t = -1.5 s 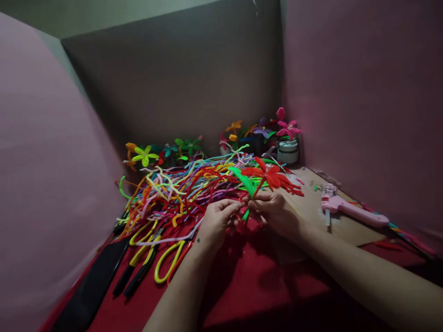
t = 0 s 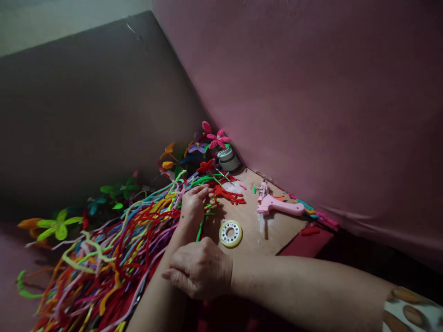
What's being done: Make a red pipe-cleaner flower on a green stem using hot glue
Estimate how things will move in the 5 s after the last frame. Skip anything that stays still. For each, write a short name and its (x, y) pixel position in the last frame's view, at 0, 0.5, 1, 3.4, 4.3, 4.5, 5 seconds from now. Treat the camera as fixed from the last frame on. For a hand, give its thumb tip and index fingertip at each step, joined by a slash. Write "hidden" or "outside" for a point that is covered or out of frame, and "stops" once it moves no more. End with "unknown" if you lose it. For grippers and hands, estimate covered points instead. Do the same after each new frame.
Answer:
red pipe-cleaner petal: hidden hidden hidden (198, 207) (191, 230) (190, 232) (190, 235)
left hand: (212, 189)/(210, 186) (166, 258)/(166, 259) (181, 243)/(183, 251) (153, 279)/(162, 260) (195, 238)/(198, 241) (192, 234)/(195, 244) (196, 241)/(194, 251)
right hand: (161, 278)/(174, 275) (165, 288)/(178, 286) (168, 310)/(181, 306) (192, 222)/(202, 220) (190, 219)/(190, 220) (188, 223)/(188, 226) (187, 226)/(192, 235)

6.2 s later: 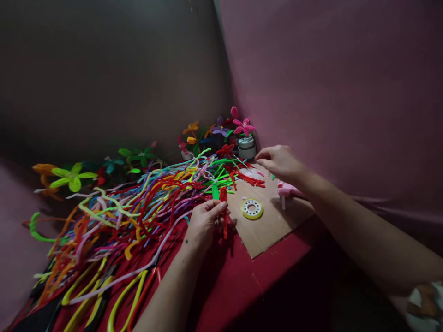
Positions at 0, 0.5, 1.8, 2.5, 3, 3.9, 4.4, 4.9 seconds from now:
red pipe-cleaner petal: (224, 200) (225, 200) (208, 194) (227, 211) (199, 197) (205, 194) stops
pink hot glue gun: (287, 189) (289, 189) (240, 174) (242, 183) (241, 181) (244, 188) stops
left hand: (230, 203)/(228, 210) (230, 203)/(232, 205) (213, 197)/(212, 200) (232, 215)/(228, 222) (208, 196)/(209, 203) stops
right hand: (261, 163)/(255, 164) (301, 194)/(297, 182) (230, 185)/(231, 186) (227, 202)/(229, 198) (231, 195)/(230, 196) (231, 202)/(229, 194) stops

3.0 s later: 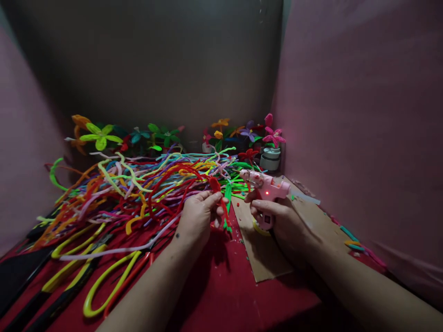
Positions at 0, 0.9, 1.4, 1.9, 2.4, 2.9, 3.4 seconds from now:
pink hot glue gun: (268, 189) (269, 198) stops

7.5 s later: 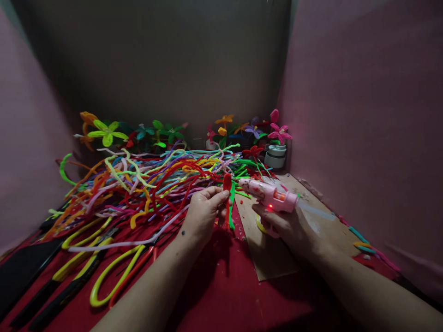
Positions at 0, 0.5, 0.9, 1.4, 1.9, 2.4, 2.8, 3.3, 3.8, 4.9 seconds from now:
pink hot glue gun: (271, 197) (272, 197) (271, 197) (270, 197) (270, 198) (269, 199) (270, 199) hidden hidden (274, 189)

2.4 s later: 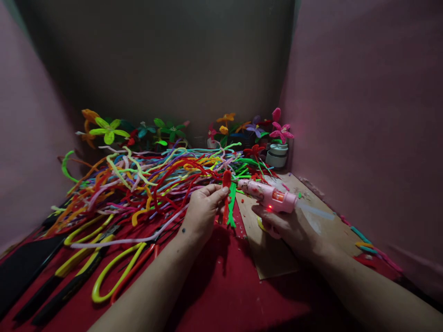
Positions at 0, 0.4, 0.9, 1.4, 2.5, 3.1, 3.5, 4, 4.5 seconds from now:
pink hot glue gun: (271, 197) (271, 198) hidden hidden (276, 187) (276, 186) (273, 189) (273, 191) (272, 192)

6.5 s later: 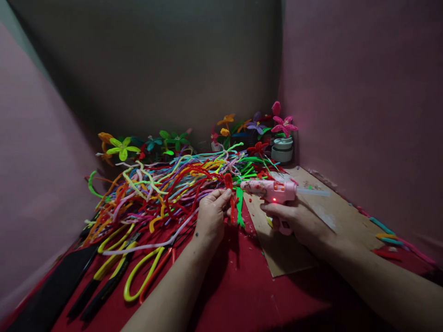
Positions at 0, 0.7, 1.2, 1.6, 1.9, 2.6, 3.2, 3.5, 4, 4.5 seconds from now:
right hand: (263, 208)/(251, 193) (263, 207)/(250, 187) (262, 210)/(249, 190) (261, 210)/(248, 191) (263, 208)/(250, 187) (262, 210)/(248, 192) (263, 207)/(249, 186) (266, 204)/(252, 185) stops

